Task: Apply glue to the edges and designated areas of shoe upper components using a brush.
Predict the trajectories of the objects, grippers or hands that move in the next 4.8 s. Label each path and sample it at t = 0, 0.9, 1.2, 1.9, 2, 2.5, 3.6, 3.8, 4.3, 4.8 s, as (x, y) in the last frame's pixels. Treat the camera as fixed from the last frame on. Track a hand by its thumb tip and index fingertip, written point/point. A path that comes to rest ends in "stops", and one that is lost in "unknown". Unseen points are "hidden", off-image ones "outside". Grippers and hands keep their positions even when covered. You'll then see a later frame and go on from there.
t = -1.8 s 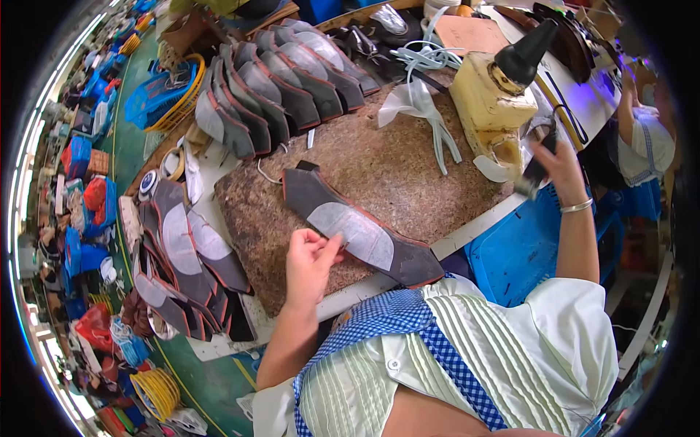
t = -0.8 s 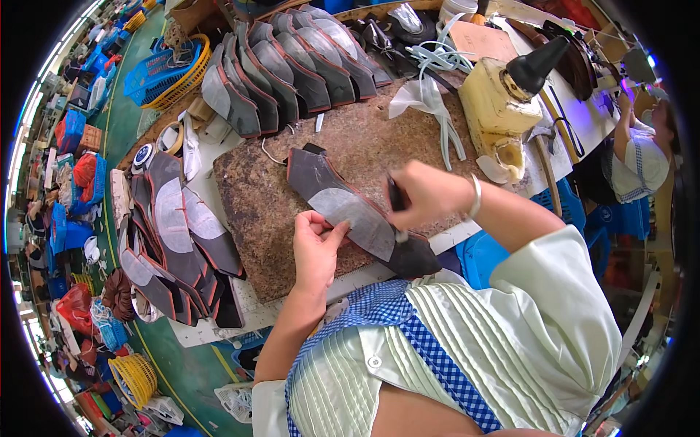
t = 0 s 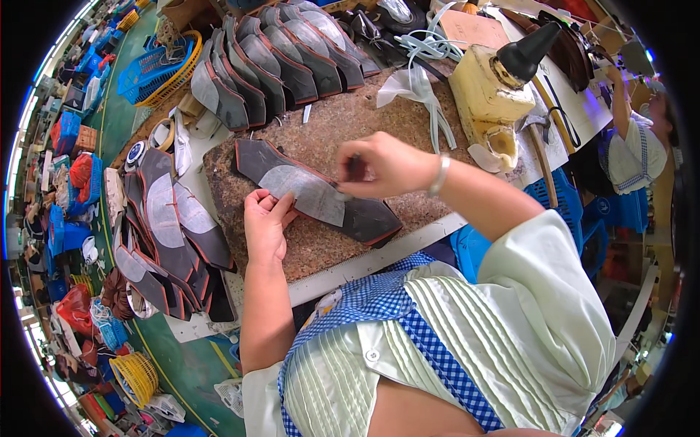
black-handled glue brush: (353, 173) (510, 119) stops
grey shoe upper with red trim: (308, 193) (198, 183) (173, 121) (202, 101) stops
stack of grey shoe uppers: (180, 222) (180, 222) (180, 222) (180, 222) (180, 222) (167, 208) (254, 198) (299, 179) (314, 185) (350, 177)
grey shoe upper with red trim: hidden hidden hidden hidden hidden hidden (276, 295) (275, 257) (267, 367) (276, 188)
left hand: (287, 194)/(270, 192) (190, 204)/(182, 174) (155, 119)/(155, 108) (180, 144)/(136, 153) (166, 193)/(126, 213) (194, 226)/(152, 226) (193, 275)/(230, 217) (222, 268)/(251, 209) (263, 398)/(223, 376) (259, 211)/(239, 181)
right hand: (354, 196)/(355, 184) (482, 115)/(509, 94) (450, 136)/(464, 108) (384, 155)/(377, 128) (349, 180)/(333, 156) (252, 234)/(205, 225) (317, 313)/(297, 157) (323, 242)/(334, 137) (335, 271)/(331, 189) (317, 241)/(317, 188)

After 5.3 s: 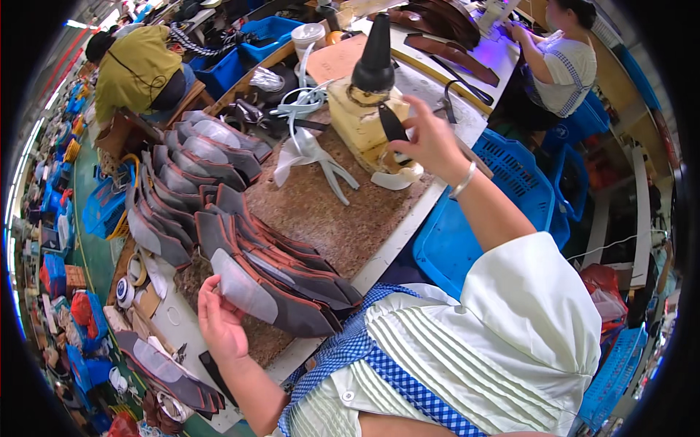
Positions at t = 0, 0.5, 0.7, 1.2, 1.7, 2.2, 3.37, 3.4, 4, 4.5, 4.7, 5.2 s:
black-handled glue brush: (394, 131) (397, 162) (435, 141) (228, 194) (325, 268) (259, 262) (413, 148) (407, 149) (421, 152) (401, 167) (246, 217) (324, 293)
grey shoe upper with red trim: (249, 286) (250, 287) (253, 282) (261, 277) (256, 274) (258, 276) (148, 251) stops
left hand: (209, 292)/(213, 280) (227, 294)/(221, 280) (234, 289)/(230, 277) (245, 286)/(241, 277) (239, 281)/(226, 271) (243, 285)/(238, 274) (119, 261)/(127, 255) (121, 261)/(126, 256) (223, 299)/(225, 284) (235, 284)/(236, 276) (240, 283)/(240, 277) (243, 284)/(241, 278)
right hand: (391, 145)/(402, 100) (404, 164)/(402, 155) (429, 148)/(429, 140) (221, 209)/(233, 193) (319, 291)/(319, 275) (259, 270)/(261, 258) (398, 145)/(409, 144) (391, 150)/(405, 147) (412, 158)/(419, 154) (388, 146)/(397, 152) (247, 213)/(256, 206) (320, 299)/(321, 284)

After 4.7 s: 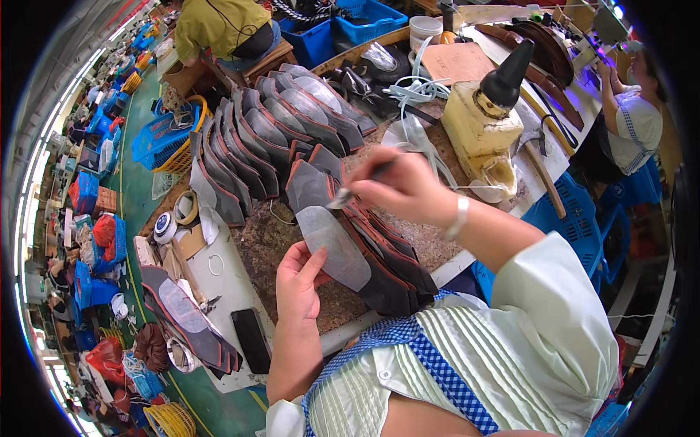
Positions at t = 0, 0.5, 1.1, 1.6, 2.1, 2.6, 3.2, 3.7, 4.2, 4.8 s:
black-handled glue brush: (359, 184) (412, 281) (380, 256) (378, 256) (469, 205) (507, 173) (361, 185) (408, 269) (406, 250) (390, 261)
grey shoe upper with red trim: (336, 246) (335, 245) (338, 244) (307, 282) (194, 193) (202, 199) stops
grey shoe upper with red trim: hidden hidden hidden (337, 241) (337, 241) (337, 241) (347, 244) (345, 246) (344, 249) (320, 322)
left hand: (321, 249)/(319, 243) (325, 251)/(322, 244) (327, 248)/(322, 242) (318, 306)/(302, 276) (175, 194)/(173, 187) (217, 218)/(223, 214) (334, 243)/(313, 228) (335, 246)/(313, 230) (332, 242)/(320, 231) (328, 335)/(307, 295)
right hand: (362, 181)/(370, 176) (405, 286)/(412, 272) (376, 275)/(388, 262) (394, 250)/(358, 243) (448, 204)/(462, 205) (498, 172)/(503, 170) (366, 187)/(370, 181) (403, 274)/(408, 263) (396, 266)/(404, 252) (397, 257)/(368, 248)

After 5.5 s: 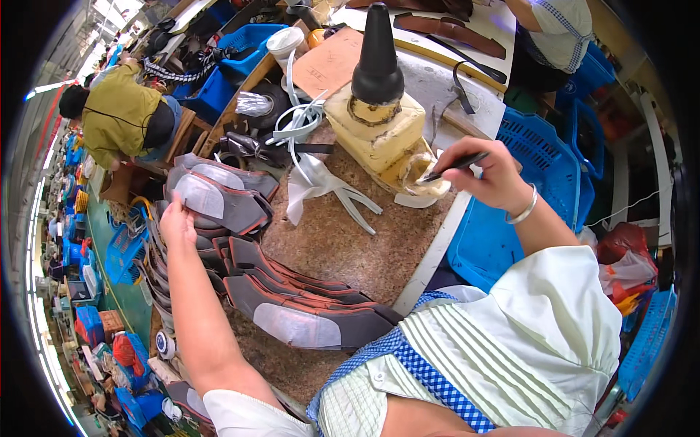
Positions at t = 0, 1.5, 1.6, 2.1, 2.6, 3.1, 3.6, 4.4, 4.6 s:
black-handled glue brush: (452, 167) (356, 308) (378, 305) (364, 319) (361, 300) (459, 164) (455, 172) (364, 321) (357, 315)
grey shoe upper with red trim: (297, 322) (296, 317) (298, 319) (289, 333) (222, 375) (202, 211) stops
left hand: (175, 192)/(179, 192) (282, 318)/(260, 311) (283, 318)/(261, 311) (290, 338)/(273, 318) (202, 388)/(176, 363) (161, 217)/(169, 215) (281, 326)/(261, 321) (291, 321)/(272, 315) (289, 318)/(268, 309)
right hand: (446, 174)/(449, 164) (359, 317)/(361, 306) (376, 312)/(378, 303) (356, 331)/(348, 324) (353, 304)/(336, 299) (454, 170)/(452, 162) (439, 162)/(443, 162) (361, 326)/(360, 316) (362, 325)/(362, 317)

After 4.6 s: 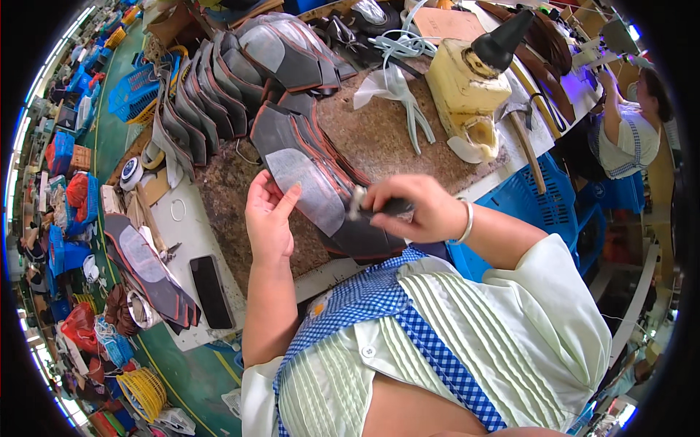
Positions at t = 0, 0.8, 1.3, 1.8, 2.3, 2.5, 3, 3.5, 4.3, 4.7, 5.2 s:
black-handled glue brush: (381, 205) (357, 200) (504, 151) (482, 136) (318, 132) (294, 106) (392, 188) (349, 217) (421, 172) (519, 140) (501, 145)
grey shoe upper with red trim: (308, 189) (280, 243) (224, 63) (249, 62) (249, 62) (249, 62) (249, 62) (249, 62) (249, 62) (249, 62) hidden
grey shoe upper with red trim: hidden (313, 186) (313, 186) (313, 186) (317, 193) (317, 195) (316, 190) (310, 189) (188, 114) (202, 89) (223, 73)
left hand: (296, 187)/(277, 171) (304, 256)/(285, 213) (198, 53)/(192, 49) (224, 97)/(219, 90) (305, 185)/(280, 179) (308, 187)/(284, 179) (307, 181)/(279, 171) (299, 184)/(291, 175) (159, 110)/(148, 107) (183, 68)/(189, 70) (305, 188)/(277, 168)
right hand: (378, 219)/(386, 210) (371, 203)/(349, 191) (494, 144)/(505, 148) (479, 135)/(486, 134) (321, 129)/(330, 121) (288, 114)/(300, 107) (390, 209)/(395, 195) (352, 237)/(358, 222) (405, 174)/(414, 167) (515, 139)/(514, 137) (495, 126)/(497, 136)

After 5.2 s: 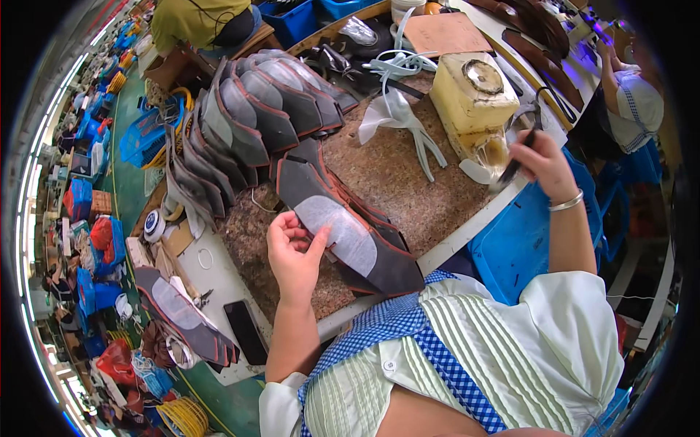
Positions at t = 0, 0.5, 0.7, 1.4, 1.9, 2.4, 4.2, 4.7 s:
black-handled glue brush: (515, 162) (326, 164) (393, 242) (358, 196) (460, 224) (364, 227) (326, 148) (393, 254)
grey shoe upper with red trim: (338, 233) (338, 234) (340, 233) (340, 236) (333, 231) (247, 292) (218, 142) (218, 142)
left hand: (325, 230)/(295, 213) (323, 221)/(299, 206) (322, 220)/(300, 203) (322, 220)/(304, 206) (316, 219)/(307, 207) (230, 296)/(206, 268) (323, 208)/(305, 206) (321, 206)/(308, 200)
right hand: (507, 142)/(510, 151) (327, 171)/(335, 165) (387, 250)/(387, 237) (356, 202)/(367, 190) (451, 232)/(451, 225) (375, 217)/(349, 215) (325, 146)/(338, 141) (387, 261)/(389, 247)

